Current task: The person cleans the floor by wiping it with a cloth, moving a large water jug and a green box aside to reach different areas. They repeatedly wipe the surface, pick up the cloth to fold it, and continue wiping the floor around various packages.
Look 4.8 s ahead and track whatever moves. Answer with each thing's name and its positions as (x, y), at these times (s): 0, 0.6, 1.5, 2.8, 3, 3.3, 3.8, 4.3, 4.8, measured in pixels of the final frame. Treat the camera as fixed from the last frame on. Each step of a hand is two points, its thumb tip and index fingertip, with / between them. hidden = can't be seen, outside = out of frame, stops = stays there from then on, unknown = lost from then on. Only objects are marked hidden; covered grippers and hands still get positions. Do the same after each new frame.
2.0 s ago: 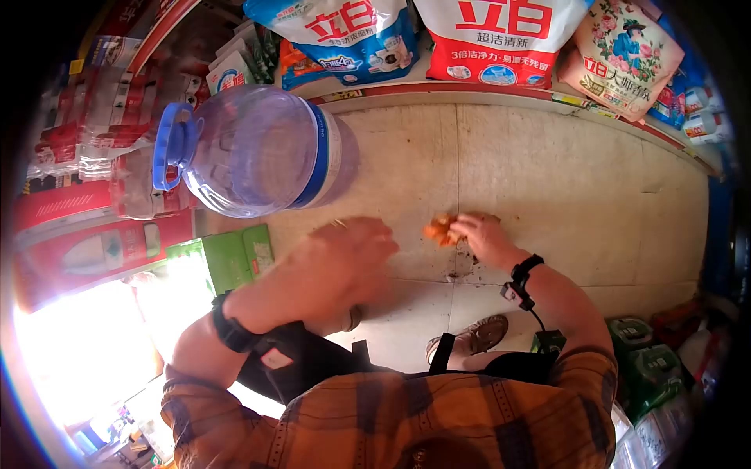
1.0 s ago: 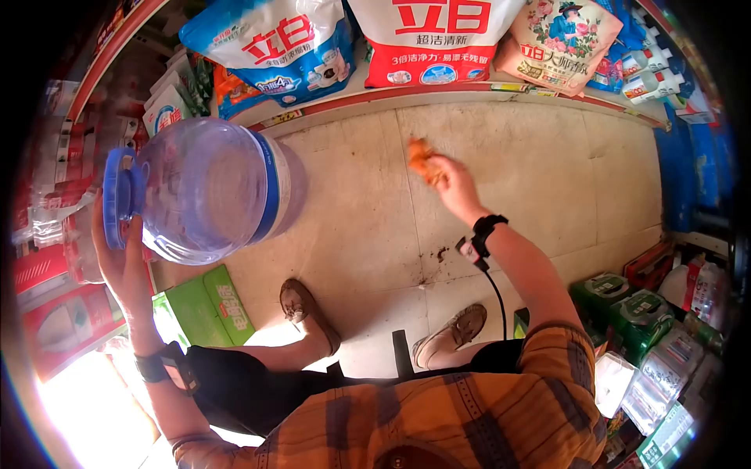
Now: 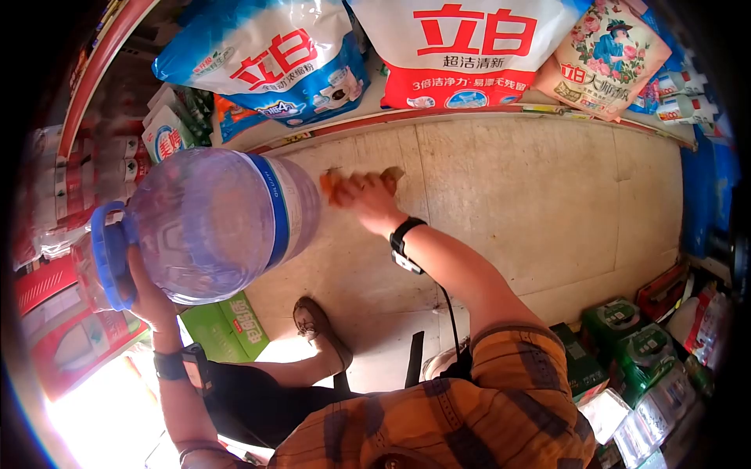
orange cloth: (358, 184) (434, 137) (439, 139) (424, 164) (394, 221) (366, 276) (364, 279) (362, 282) (360, 286)
large clear water jug with blue cap: (211, 223) (205, 225) (210, 225) (209, 229) (210, 229) (221, 234) (394, 233) (530, 227) (532, 230)
left hand: (129, 247)/(115, 236) (130, 251)/(114, 240) (131, 254)/(119, 247) (135, 251)/(118, 238) (136, 246)/(99, 238) (153, 259)/(94, 246) (404, 435)/outside (562, 343)/(658, 302) (125, 232)/(81, 171)
right hand: (359, 203)/(342, 190) (427, 145)/(422, 125) (435, 141)/(438, 128) (433, 190)/(420, 175) (413, 235)/(397, 225) (384, 280)/(371, 263) (409, 293)/(403, 289) (420, 294)/(413, 287) (391, 288)/(374, 277)

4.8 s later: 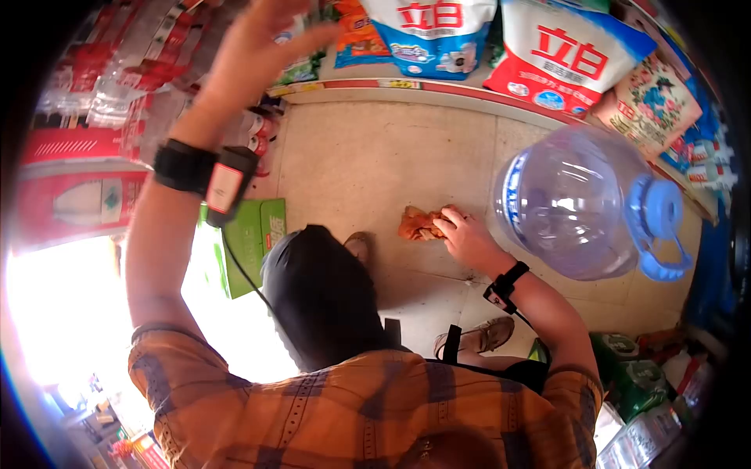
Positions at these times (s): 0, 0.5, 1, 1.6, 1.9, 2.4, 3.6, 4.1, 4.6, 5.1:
orange cloth: (422, 224) (424, 221) (430, 195) (451, 145) (442, 136) (401, 130) (375, 124) (368, 121) (363, 131) (374, 113)
left hand: (326, 28)/outside (416, 12)/outside (442, 142)/(445, 136) (460, 152)/(477, 135) (445, 137)/(455, 118) (406, 125)/(406, 107) (394, 116)/(393, 108) (409, 117)/(402, 110) (367, 114)/(359, 109) (404, 119)/(403, 107)
right hand: (449, 234)/(438, 219) (446, 236)/(438, 216) (450, 199)/(451, 193) (457, 220)/(463, 203) (453, 235)/(462, 211) (454, 234)/(461, 210) (450, 232)/(455, 216) (446, 230)/(453, 216) (449, 232)/(455, 220) (450, 232)/(458, 223)

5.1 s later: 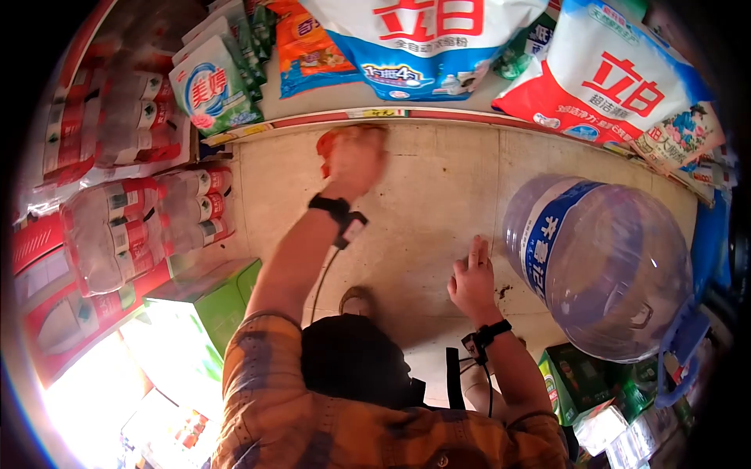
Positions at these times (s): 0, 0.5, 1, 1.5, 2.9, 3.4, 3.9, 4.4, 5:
orange cloth: (344, 148) (392, 146) (359, 156) (372, 143) (267, 169) (266, 163) (256, 170) (267, 187) (248, 177)
left hand: (385, 150)/(380, 133) (459, 160)/(455, 141) (397, 156)/(385, 138) (436, 153)/(431, 131) (327, 154)/(313, 141) (288, 151)/(277, 141) (258, 154)/(240, 140) (270, 178)/(249, 167) (255, 175)/(241, 155)

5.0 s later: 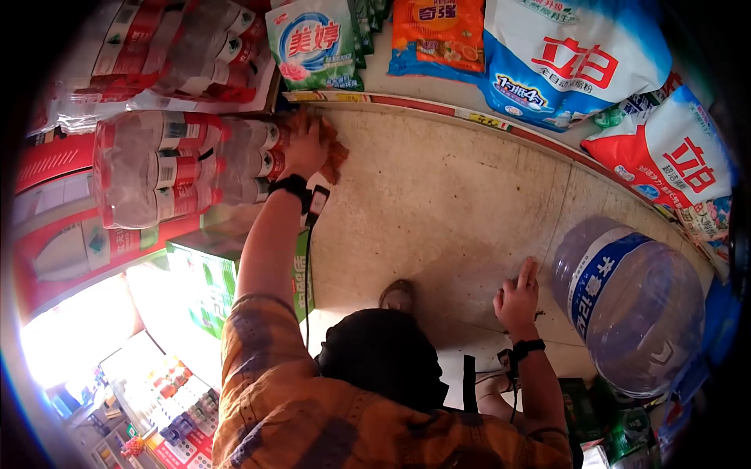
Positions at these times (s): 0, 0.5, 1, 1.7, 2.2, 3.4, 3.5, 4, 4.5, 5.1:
orange cloth: (319, 144) (319, 184) (312, 182) (335, 142) (448, 236) (422, 143) (433, 146) (388, 144) (483, 156) (336, 141)
left hand: (327, 143)/(317, 120) (334, 187)/(314, 170) (317, 184)/(310, 166) (330, 148)/(323, 132) (430, 230)/(446, 215) (434, 171)/(441, 149) (451, 174)/(458, 149) (396, 162)/(398, 143) (501, 184)/(503, 168) (346, 130)/(337, 124)

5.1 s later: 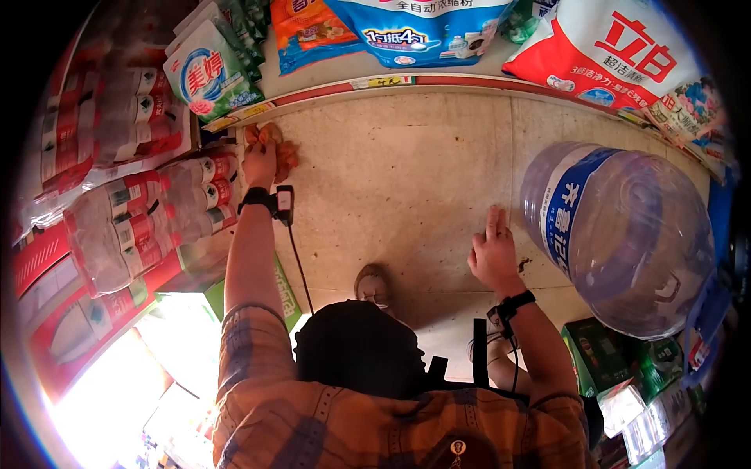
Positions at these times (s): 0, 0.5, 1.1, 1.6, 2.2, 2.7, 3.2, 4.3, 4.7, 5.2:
orange cloth: (271, 151) (381, 119) (385, 129) (353, 170) (257, 202) (341, 231) (387, 150) (433, 245) (383, 209) (438, 252)
left hand: (275, 138)/(267, 135) (409, 115)/(392, 101) (386, 159)/(391, 132) (370, 192)/(371, 170) (269, 210)/(260, 191) (343, 252)/(344, 228) (379, 191)/(390, 169) (404, 253)/(425, 245) (385, 245)/(388, 221) (397, 249)/(399, 233)
right hand: (473, 248)/(482, 238) (470, 249)/(480, 239) (475, 247)/(481, 238) (471, 248)/(477, 235) (476, 247)/(480, 235) (475, 244)/(480, 235) (477, 247)/(483, 238) (478, 259)/(475, 245) (453, 253)/(449, 239) (432, 274)/(423, 253)

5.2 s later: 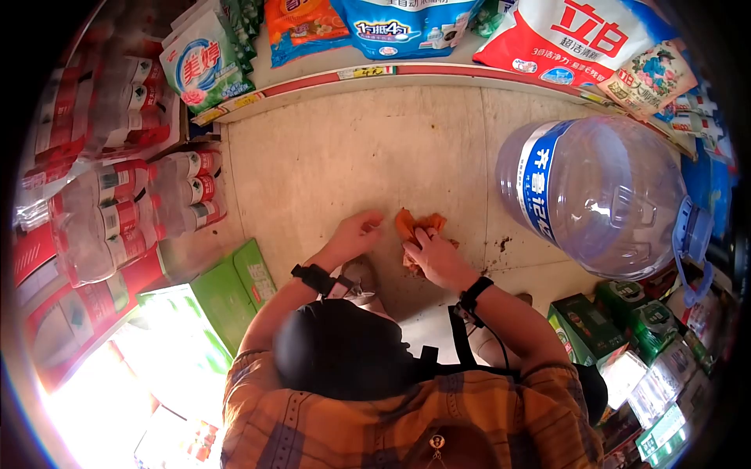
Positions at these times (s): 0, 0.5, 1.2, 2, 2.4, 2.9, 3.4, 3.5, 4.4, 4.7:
orange cloth: (421, 234) (416, 176) (415, 162) (422, 168) (416, 157) (425, 130) (425, 129) (426, 124) (418, 120) (410, 119)
left hand: (382, 233)/(382, 218) (391, 180)/(389, 157) (405, 166)/(407, 155) (395, 167)/(396, 164) (385, 128)/(390, 125) (421, 92)/(409, 81) (430, 89)/(420, 78) (433, 89)/(424, 81) (402, 86)/(388, 81) (394, 101)/(363, 83)
right hand: (417, 257)/(408, 236) (422, 187)/(423, 157) (436, 151)/(430, 140) (462, 143)/(462, 127) (458, 176)/(462, 160) (458, 224)/(461, 185) stops

